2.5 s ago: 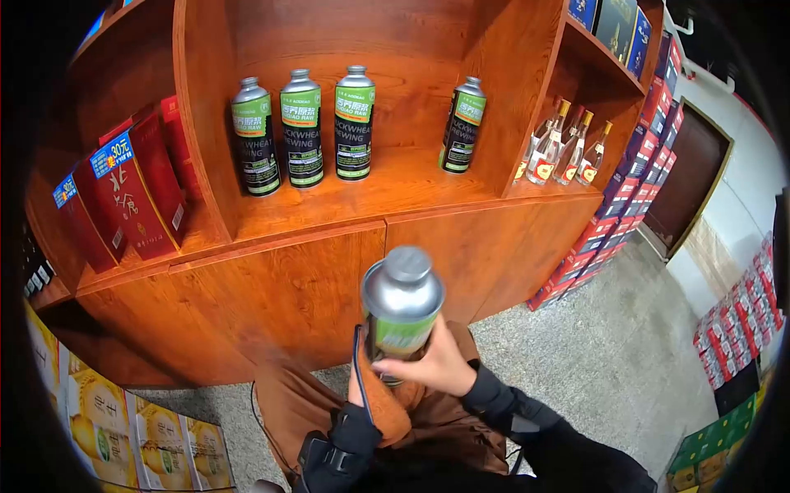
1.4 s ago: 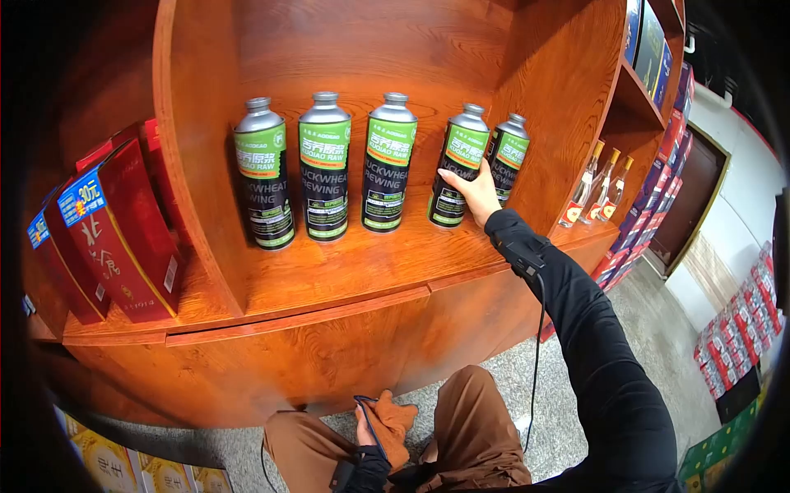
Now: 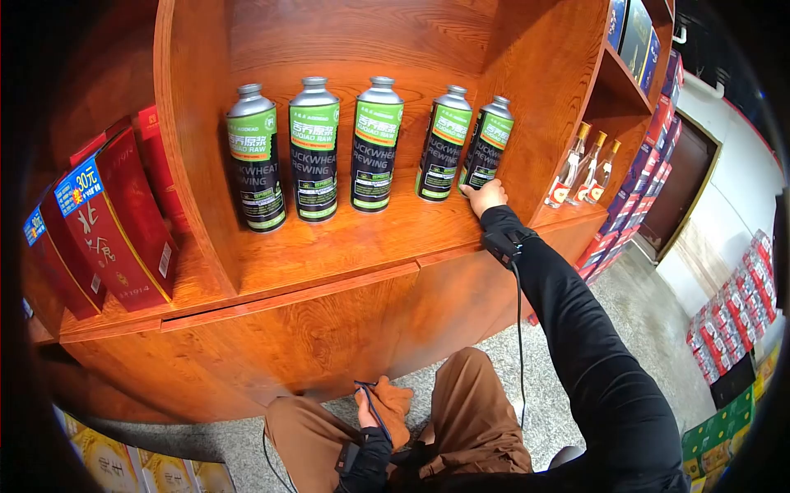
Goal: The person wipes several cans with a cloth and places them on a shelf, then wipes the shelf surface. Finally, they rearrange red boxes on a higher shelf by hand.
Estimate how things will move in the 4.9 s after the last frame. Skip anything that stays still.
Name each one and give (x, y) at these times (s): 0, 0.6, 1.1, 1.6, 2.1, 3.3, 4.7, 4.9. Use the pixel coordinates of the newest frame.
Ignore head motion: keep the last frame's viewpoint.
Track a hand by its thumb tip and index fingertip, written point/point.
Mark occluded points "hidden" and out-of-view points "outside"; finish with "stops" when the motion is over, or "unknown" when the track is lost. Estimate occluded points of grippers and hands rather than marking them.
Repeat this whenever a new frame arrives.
orange cloth with blue trim: (390, 408) (391, 410) (385, 411) (376, 400) (366, 414) (461, 416) (463, 452) (455, 449)
green and black beer can: (375, 145) (375, 145) (375, 145) (375, 145) (396, 167) (479, 458) stops
left hand: (362, 390)/(377, 380) (364, 389)/(382, 382) (356, 388)/(374, 381) (351, 384)/(369, 377) (349, 387)/(366, 381) (461, 401)/(466, 345) (468, 442)/(445, 388) (457, 431)/(443, 401)
right hand: (462, 188)/(494, 185) (437, 193)/(470, 183) (418, 188)/(451, 174) (377, 196)/(415, 162) (371, 197)/(393, 173) (490, 483)/(456, 442) (506, 380)/(492, 383) (468, 401)/(454, 404)

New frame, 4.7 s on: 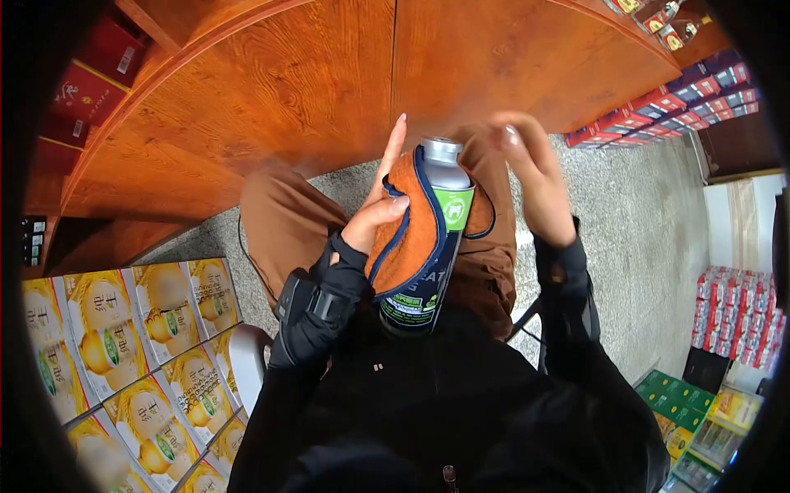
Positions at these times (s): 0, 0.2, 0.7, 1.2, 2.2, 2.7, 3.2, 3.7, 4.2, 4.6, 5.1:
orange cloth with blue trim: (407, 228) (411, 227) (418, 262) (433, 233) (400, 257) (410, 245) (418, 199) (380, 244) (420, 252) (423, 209) (382, 244)
green and black beer can: (430, 240) (431, 239) (434, 236) (436, 246) (447, 250) (457, 248) (458, 228) (507, 211) (491, 186) (463, 227) (490, 206)
left hand: (408, 207)/(409, 131) (410, 195)/(415, 158) (444, 278)/(418, 193) (456, 254)/(455, 183) (447, 212)/(482, 215) (417, 236)/(444, 228) (448, 170)/(470, 135) (433, 269)/(447, 199) (449, 251)/(436, 150) (463, 180)/(433, 83) (402, 262)/(430, 199)
right hand: (494, 135)/(475, 138) (429, 148)/(412, 152) (439, 151)/(424, 154) (438, 156)/(430, 158) (482, 160)/(467, 159) (475, 148)/(461, 143) (476, 176)/(509, 138) (636, 141)/(629, 78) (552, 74)/(519, 66) (484, 131)/(473, 96) (603, 107)/(573, 75)

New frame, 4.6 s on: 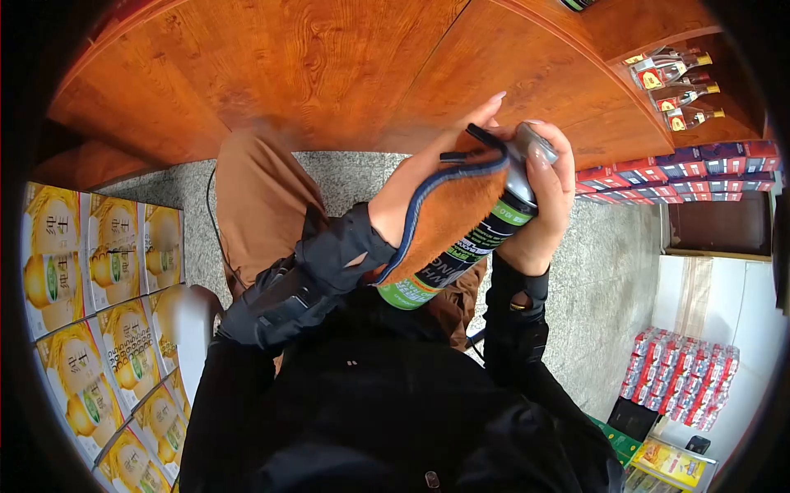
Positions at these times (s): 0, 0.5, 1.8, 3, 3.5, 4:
orange cloth with blue trim: (449, 207) (385, 231) (424, 205) (428, 224) (456, 214) (392, 218)
green and black beer can: (475, 234) (494, 222) (486, 220) (501, 184) (493, 190) (494, 194)
left hand: (497, 191)/(496, 97) (406, 254)/(439, 201) (442, 147)/(498, 146) (450, 208)/(449, 139) (495, 161)/(492, 110) (432, 174)/(455, 169)
right hand: (534, 155)/(530, 123) (623, 167)/(611, 135) (608, 189)/(583, 139) (588, 162)/(549, 133) (565, 155)/(528, 132) (597, 157)/(568, 136)

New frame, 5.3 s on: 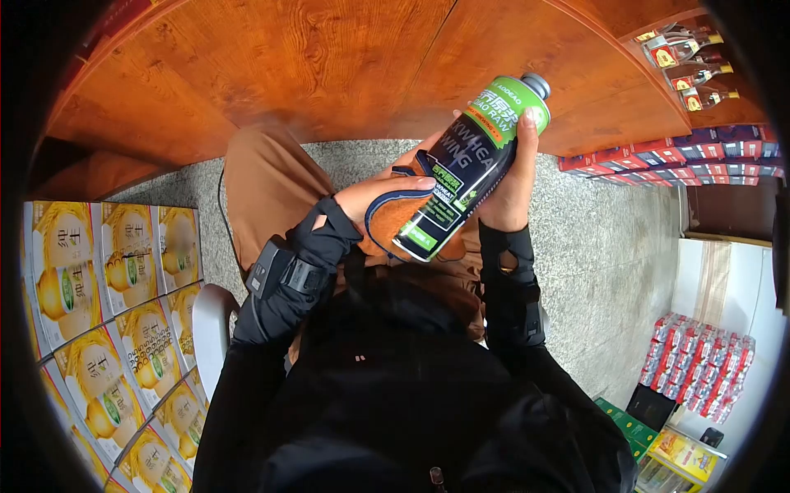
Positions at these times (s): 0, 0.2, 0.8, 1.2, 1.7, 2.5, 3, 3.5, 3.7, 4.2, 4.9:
orange cloth with blue trim: (395, 214) (415, 221) (429, 195) (431, 169) (424, 174) (410, 191) (374, 102) (384, 159) (375, 166) (368, 155) (362, 163)
green and black beer can: (470, 169) (474, 159) (515, 153) (504, 158) (510, 148) (533, 131) (513, 54) outside outside outside outside
left hand: (430, 181)/(443, 145) (460, 206)/(449, 118) (455, 230)/(461, 129) (466, 242)/(427, 113) (424, 145)/(410, 94) (407, 126)/(442, 99) (340, 78)/(379, 51) (355, 131)/(382, 125) (348, 137)/(373, 131) (343, 137)/(364, 130) (342, 142)/(357, 134)
right hand: (533, 118)/(486, 101) (519, 113)/(504, 102) (587, 125)/(559, 104) (587, 127)/(541, 103) (590, 133)/(549, 101) (625, 154)/(595, 88) (471, 61)/(540, 28) unknown

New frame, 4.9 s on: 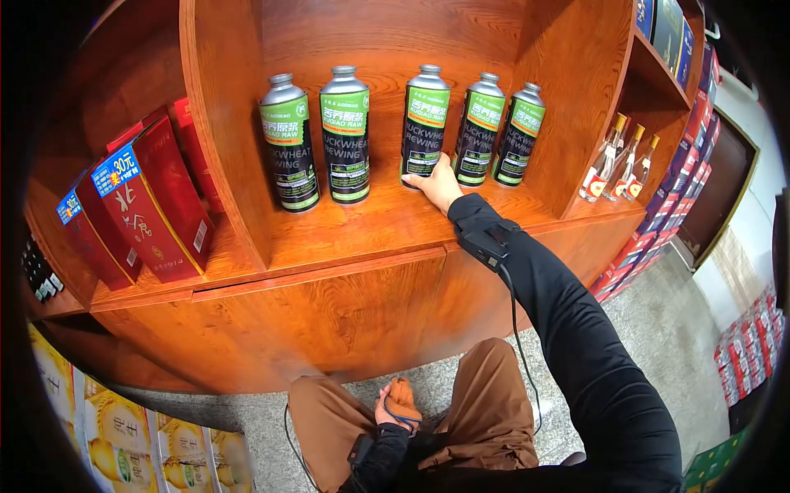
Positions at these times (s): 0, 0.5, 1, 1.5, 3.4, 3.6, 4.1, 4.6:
orange cloth with blue trim: (401, 403) (404, 406) (404, 407) (402, 406) (466, 400) (463, 402) (429, 422) (414, 433)
green and black beer can: (478, 131) (478, 131) (478, 127) (477, 127) (518, 237) (518, 237) hidden hidden
green and black beer can: (346, 137) (346, 137) (346, 137) (346, 137) (457, 407) (461, 430) (456, 438) (445, 439)
left hand: (380, 390)/(391, 381) (383, 390)/(392, 383) (385, 391)/(393, 387) (383, 392)/(389, 390) (507, 424)/(511, 383) (466, 387)/(448, 351) (391, 398)/(411, 367) (413, 403)/(402, 355)
right hand: (404, 177)/(432, 154) (413, 184)/(436, 159) (452, 173)/(492, 157) (455, 176)/(488, 162) (479, 425)/(457, 404) (462, 449)/(459, 411) (471, 472)/(444, 427) (456, 480)/(435, 439)

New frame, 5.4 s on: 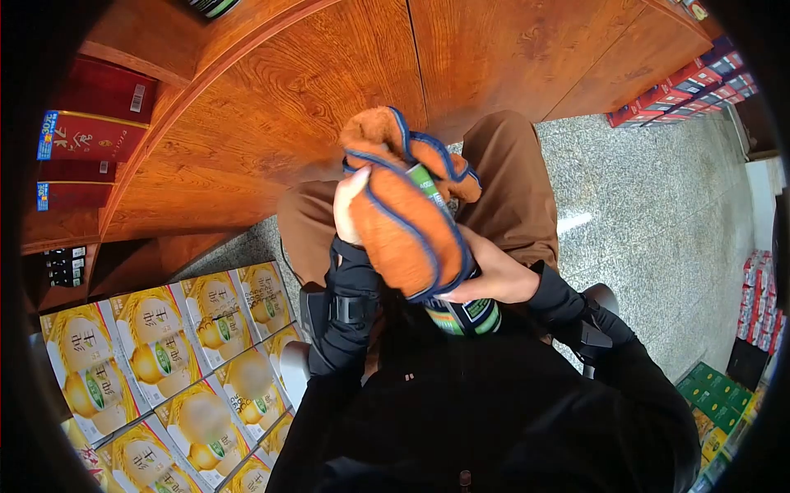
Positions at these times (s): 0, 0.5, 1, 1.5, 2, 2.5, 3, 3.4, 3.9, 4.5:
orange cloth with blue trim: (401, 210) (355, 230) (399, 227) (354, 235) (366, 220) (473, 202) (409, 216) (365, 240) (389, 277) (409, 296)
green and black beer can: (434, 240) (415, 244) (432, 218) (407, 231) (409, 208) (462, 131) (422, 174) (418, 224) (447, 251) (477, 251)
left hand: (396, 182)/(388, 139) (384, 233)/(375, 192) (411, 182)/(400, 144) (367, 229)/(371, 200) (373, 205)/(358, 164) (495, 227)/(451, 158) (380, 114)/(354, 83) (378, 222)/(364, 179) (404, 218)/(409, 179) (439, 277)/(443, 225)
right hand: (439, 293)/(432, 225) (435, 294)/(412, 249) (432, 274)/(460, 203) (465, 256)/(423, 233) (423, 267)/(423, 223) (503, 173)/(486, 157) (460, 233)/(462, 184) (448, 262)/(449, 249) (421, 152)/(409, 158) (477, 142)/(461, 155)

